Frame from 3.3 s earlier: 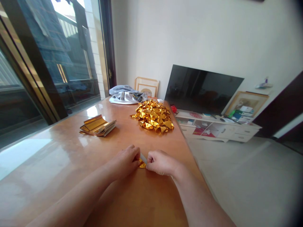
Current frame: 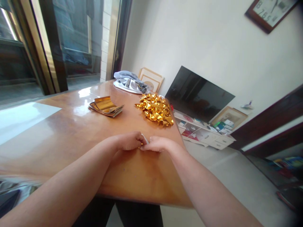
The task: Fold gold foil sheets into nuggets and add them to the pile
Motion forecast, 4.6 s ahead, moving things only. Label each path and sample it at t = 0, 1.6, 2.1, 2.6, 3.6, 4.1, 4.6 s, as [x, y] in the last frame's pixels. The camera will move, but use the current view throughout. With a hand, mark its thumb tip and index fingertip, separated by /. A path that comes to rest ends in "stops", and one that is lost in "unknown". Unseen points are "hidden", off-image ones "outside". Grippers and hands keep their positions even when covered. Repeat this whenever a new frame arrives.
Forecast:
folded gold foil sheet: [144, 141] [145, 144] [153, 144] [134, 179] outside outside outside
right hand: [142, 151]/[149, 151] [151, 148]/[152, 149] [159, 150]/[161, 151] [162, 177]/[157, 176] outside/[132, 222] outside outside

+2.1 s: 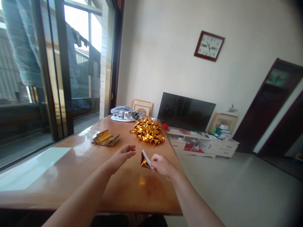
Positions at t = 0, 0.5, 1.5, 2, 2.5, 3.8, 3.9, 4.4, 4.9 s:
folded gold foil sheet: [145, 160] [128, 185] [112, 218] outside outside outside outside outside outside
left hand: [136, 153]/[137, 149] [126, 188]/[128, 183] outside/[121, 218] outside/[122, 222] outside outside outside outside outside/[111, 216]
right hand: [151, 165]/[153, 165] [147, 179]/[146, 181] [126, 223]/[123, 200] outside/[121, 217] outside/[120, 218] outside outside outside/[131, 217] outside

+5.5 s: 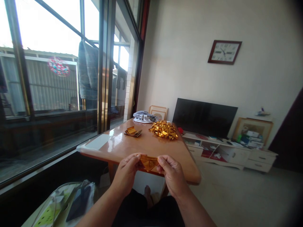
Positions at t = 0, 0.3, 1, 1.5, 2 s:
folded gold foil sheet: [149, 163] [150, 162] [149, 163] [152, 169] [153, 168]
left hand: [140, 156]/[146, 154] [138, 152]/[146, 152] [142, 155]/[147, 159] [153, 162]/[153, 169] [152, 159]/[150, 165]
right hand: [160, 158]/[157, 164] [161, 157]/[158, 163] [161, 158]/[157, 165] [153, 163]/[153, 166] [155, 162]/[154, 167]

